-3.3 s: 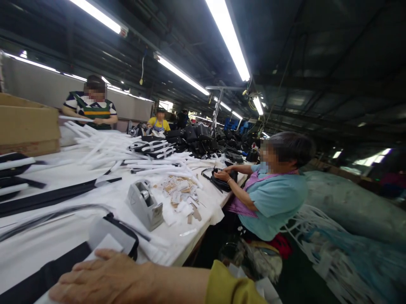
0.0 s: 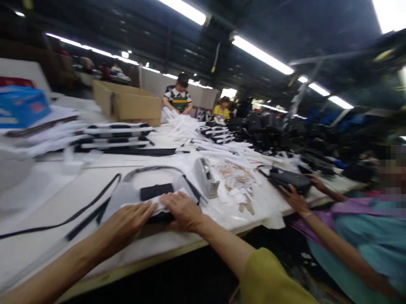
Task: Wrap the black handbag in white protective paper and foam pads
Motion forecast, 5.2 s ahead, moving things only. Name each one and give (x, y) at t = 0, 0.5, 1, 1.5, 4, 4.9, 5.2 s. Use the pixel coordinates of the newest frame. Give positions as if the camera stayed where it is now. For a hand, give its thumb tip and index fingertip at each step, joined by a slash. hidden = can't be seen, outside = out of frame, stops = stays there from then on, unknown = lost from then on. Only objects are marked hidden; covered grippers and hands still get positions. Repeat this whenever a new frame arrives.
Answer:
black handbag with white paper and foam pad: (152, 199) (157, 198) (150, 198) (150, 202) (146, 207) (155, 206) (156, 203)
white foam tube: hidden hidden hidden hidden (215, 154) (163, 236) (159, 225)
left hand: (137, 221)/(158, 209) (135, 214)/(152, 202) (150, 207)/(157, 199) (142, 209)/(151, 200) (157, 220)/(153, 213) (148, 203)/(160, 199) (153, 204)/(160, 199)
right hand: (165, 228)/(160, 201) (175, 211)/(162, 194) (173, 211)/(159, 199) (159, 207)/(156, 204) (219, 138)/(209, 146) (164, 235)/(168, 233) (152, 225)/(156, 228)

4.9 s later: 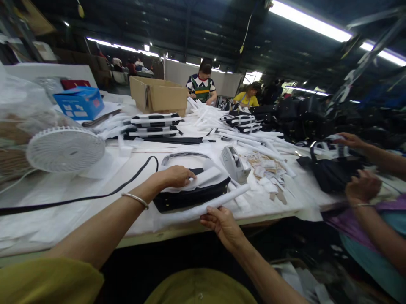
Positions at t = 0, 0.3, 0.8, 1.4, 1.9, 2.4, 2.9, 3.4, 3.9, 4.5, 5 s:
black handbag with white paper and foam pad: (192, 185) (193, 183) (191, 184) (191, 183) (189, 183) (190, 184) (188, 183) (190, 185) (190, 184) (187, 179) (185, 179)
white foam tube: (204, 208) (199, 199) (200, 203) (211, 194) (213, 194) hidden hidden hidden hidden hidden (154, 199)
left hand: (187, 181)/(196, 179) (191, 182)/(196, 179) (192, 190)/(196, 184) (195, 200)/(198, 185) (189, 196)/(197, 185) (189, 197)/(196, 186) (186, 201)/(196, 184) (190, 198)/(197, 187) (190, 198)/(197, 187) (180, 190)/(191, 181) (187, 188)/(191, 184)
right hand: (206, 207)/(207, 207) (194, 198)/(196, 202) (196, 203)/(193, 207) (196, 199)/(196, 201) (199, 199)/(201, 200) (206, 200)/(200, 187) (206, 194)/(196, 183) (206, 193)/(197, 187) (202, 203)/(199, 186) (202, 187)/(197, 181) (197, 188)/(193, 185)

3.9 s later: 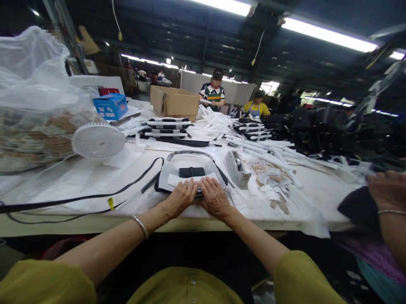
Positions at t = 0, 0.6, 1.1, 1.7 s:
left hand: (190, 192)/(197, 184) (181, 184)/(192, 177) (187, 182)/(192, 179) (183, 188)/(191, 184)
right hand: (200, 199)/(199, 183) (202, 185)/(198, 178) (197, 184)/(194, 181) (184, 181)/(193, 174)

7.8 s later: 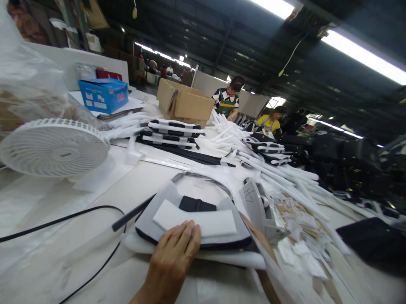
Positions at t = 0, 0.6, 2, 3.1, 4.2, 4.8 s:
black handbag with white paper and foam pad: (195, 224) (195, 222) (186, 224) (189, 223) (189, 222) (191, 225)
white protective paper strip: hidden (212, 200) outside stops
left hand: (188, 243)/(201, 229) (192, 250)/(203, 234) (196, 246)/(200, 243) (200, 251)/(218, 243) (203, 254)/(219, 245) (203, 255)/(220, 246)

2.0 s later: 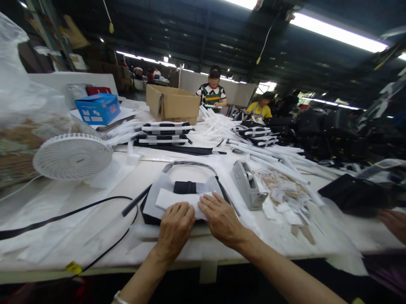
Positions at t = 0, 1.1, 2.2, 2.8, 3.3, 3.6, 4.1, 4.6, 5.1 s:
white protective paper strip: (209, 258) (209, 258) (209, 258) (209, 258) (210, 250) (214, 264) (212, 254) (213, 229) (213, 260)
left hand: (190, 210)/(193, 209) (194, 214)/(207, 207) (196, 215)/(207, 208) (196, 216)/(208, 208) (195, 217)/(208, 212) (195, 216)/(207, 212) (197, 218)/(208, 212) (198, 216)/(204, 205) (199, 213)/(206, 208)
right hand: (205, 214)/(196, 204) (216, 233)/(212, 227) (216, 212)/(211, 205) (209, 208)/(213, 203) (227, 259)/(212, 248) (217, 252)/(209, 253) (216, 238)/(208, 242) (219, 220)/(207, 216) (216, 243)/(206, 246)

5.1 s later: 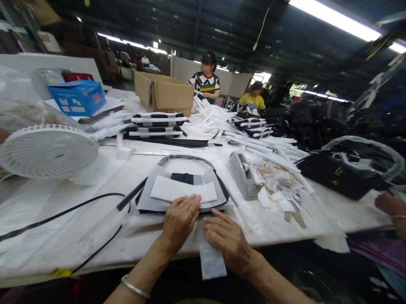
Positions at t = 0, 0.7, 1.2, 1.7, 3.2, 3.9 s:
white protective paper strip: (211, 253) (205, 199) (205, 196) (203, 193) (204, 188) (208, 189)
left hand: (197, 207)/(204, 202) (197, 211)/(204, 203) (196, 198)/(199, 203) (197, 199)/(204, 196) (202, 202)/(205, 196) (203, 203)/(205, 196)
right hand: (214, 236)/(204, 240) (203, 197)/(199, 198) (201, 189)/(201, 191) (200, 189)/(202, 189) (257, 168)/(256, 171) (258, 167)/(259, 173)

